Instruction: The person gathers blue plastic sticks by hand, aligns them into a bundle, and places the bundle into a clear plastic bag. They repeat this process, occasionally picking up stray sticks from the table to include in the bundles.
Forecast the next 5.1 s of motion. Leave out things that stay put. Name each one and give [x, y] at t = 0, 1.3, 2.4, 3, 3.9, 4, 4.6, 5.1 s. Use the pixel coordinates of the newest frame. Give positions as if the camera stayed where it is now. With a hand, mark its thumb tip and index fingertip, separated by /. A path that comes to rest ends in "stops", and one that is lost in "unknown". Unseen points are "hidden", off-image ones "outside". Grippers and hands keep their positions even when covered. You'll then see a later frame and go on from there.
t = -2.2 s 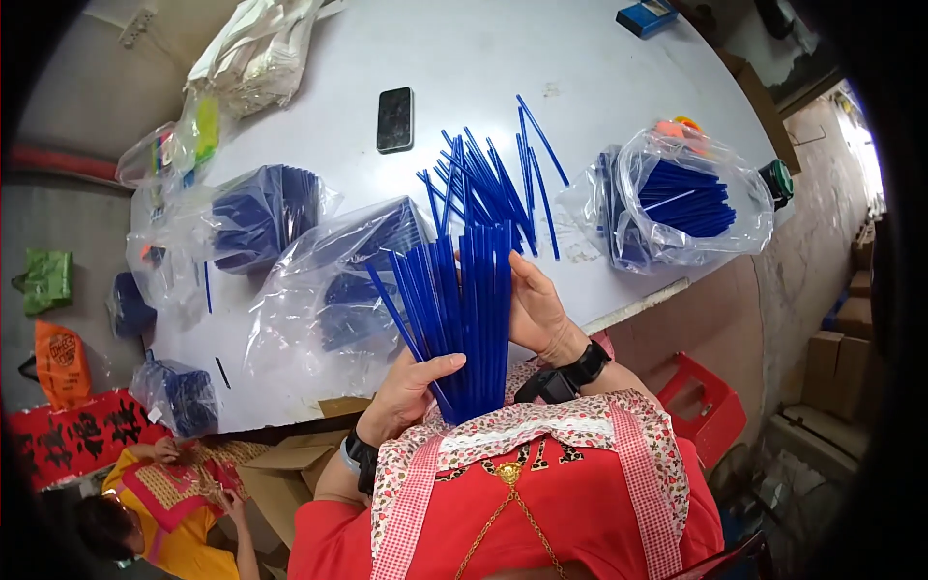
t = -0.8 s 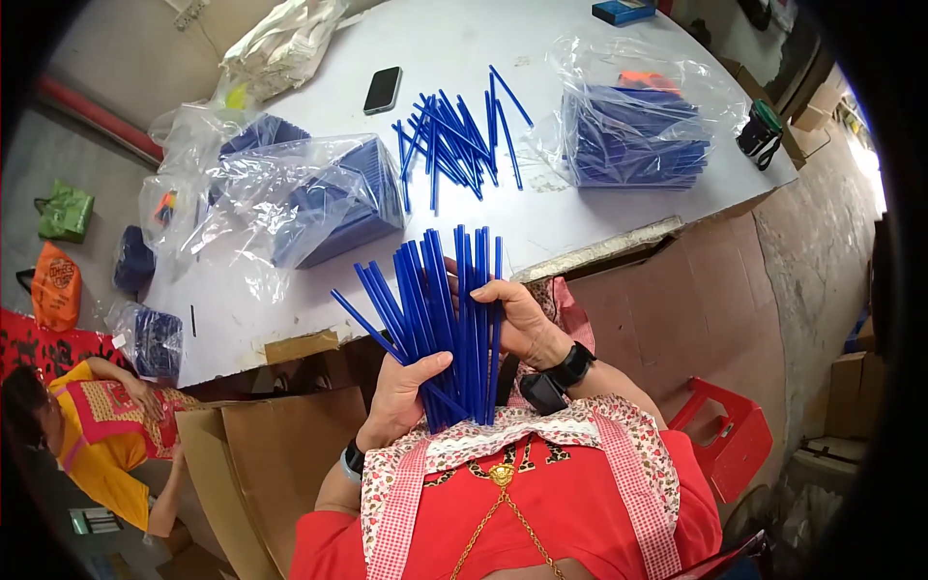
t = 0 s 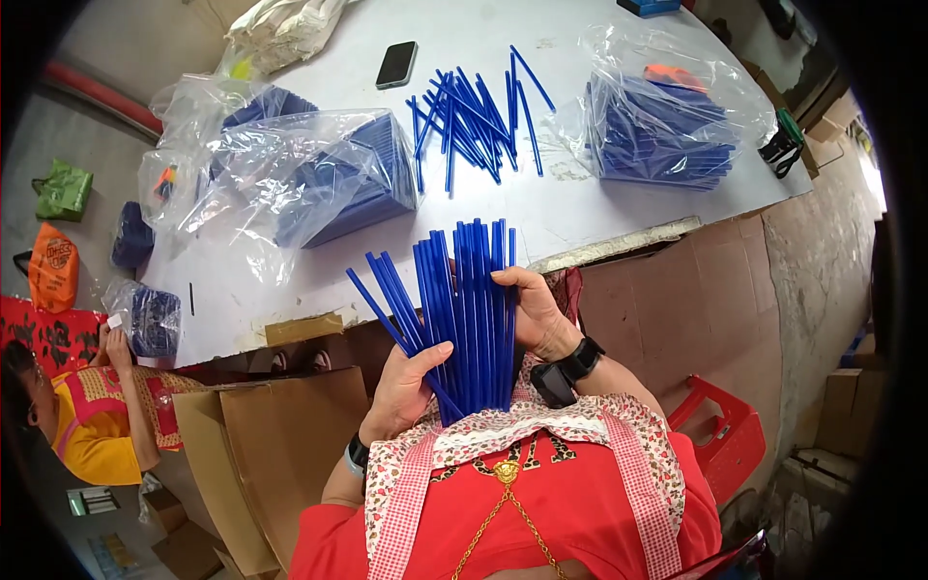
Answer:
bundle of blue plastic sticks: [461, 319] [537, 269] [561, 177] [547, 177] [470, 309] [467, 302] [475, 278] [478, 280]
left hand: [450, 345]/[448, 318] [459, 185]/[455, 176] [156, 214]/[159, 204] [384, 200]/[396, 192] [476, 335]/[474, 304] [472, 327]/[470, 298] [465, 305]/[465, 275] [458, 305]/[459, 277]
right hand: [495, 276]/[459, 264] [533, 229]/[531, 204] [548, 243]/[533, 211] [531, 191]/[523, 165] [505, 244]/[469, 247] [509, 239]/[472, 241] [530, 213]/[485, 218] [546, 211]/[487, 219]

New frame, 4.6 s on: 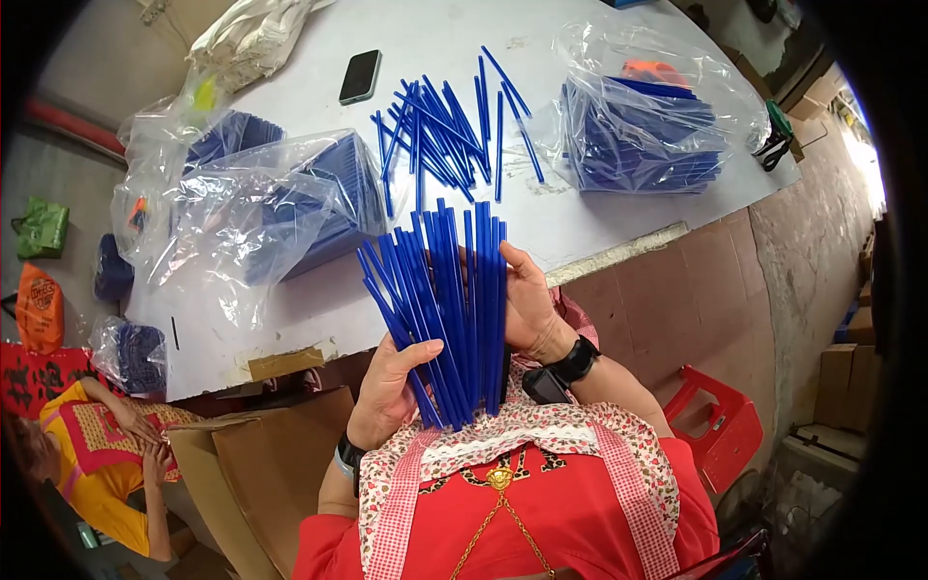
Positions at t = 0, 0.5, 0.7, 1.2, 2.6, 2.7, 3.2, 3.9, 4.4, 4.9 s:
bundle of blue plastic sticks: [450, 313] [452, 315] [452, 314] [456, 317] [467, 316] [467, 316] [461, 317] [469, 326] [488, 300] [437, 320]
left hand: [441, 343]/[439, 309] [433, 344]/[433, 312] [436, 344]/[433, 311] [442, 350]/[434, 314] [456, 342]/[461, 322] [454, 342]/[459, 323] [448, 342]/[461, 318] [487, 343]/[486, 318] [468, 340]/[484, 311] [452, 367]/[461, 331]
right hand: [503, 238]/[456, 248] [521, 233]/[458, 249] [522, 233]/[455, 247] [527, 237]/[463, 247] [497, 261]/[450, 251] [496, 264]/[453, 254] [505, 273]/[455, 260] [452, 301]/[427, 281] [466, 270]/[459, 227] [489, 238]/[434, 251]

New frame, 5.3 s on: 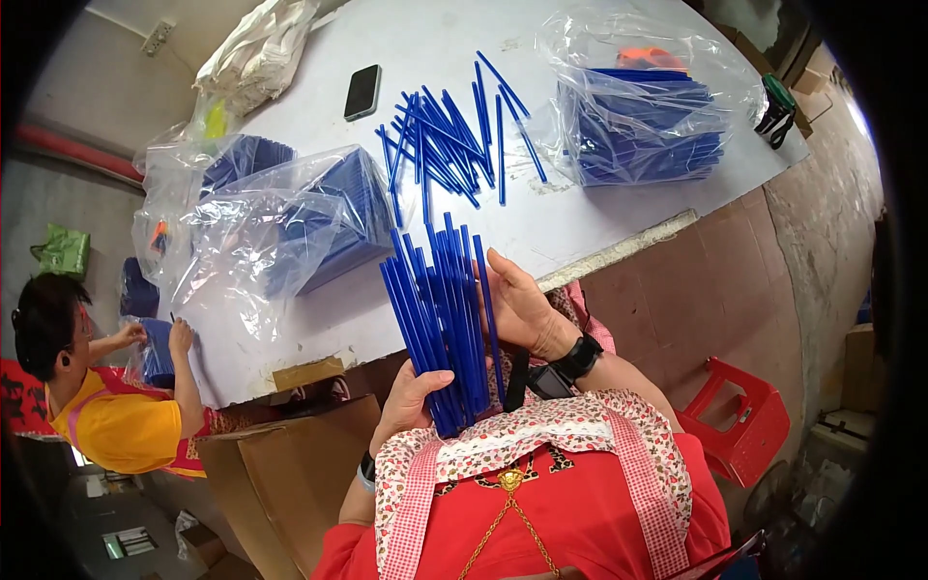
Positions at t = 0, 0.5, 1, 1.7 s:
bundle of blue plastic sticks: [444, 325] [444, 329] [449, 332] [471, 337]
right hand: [490, 245]/[444, 258] [475, 297]/[447, 268] [487, 285]/[452, 261] [482, 326]/[438, 310]

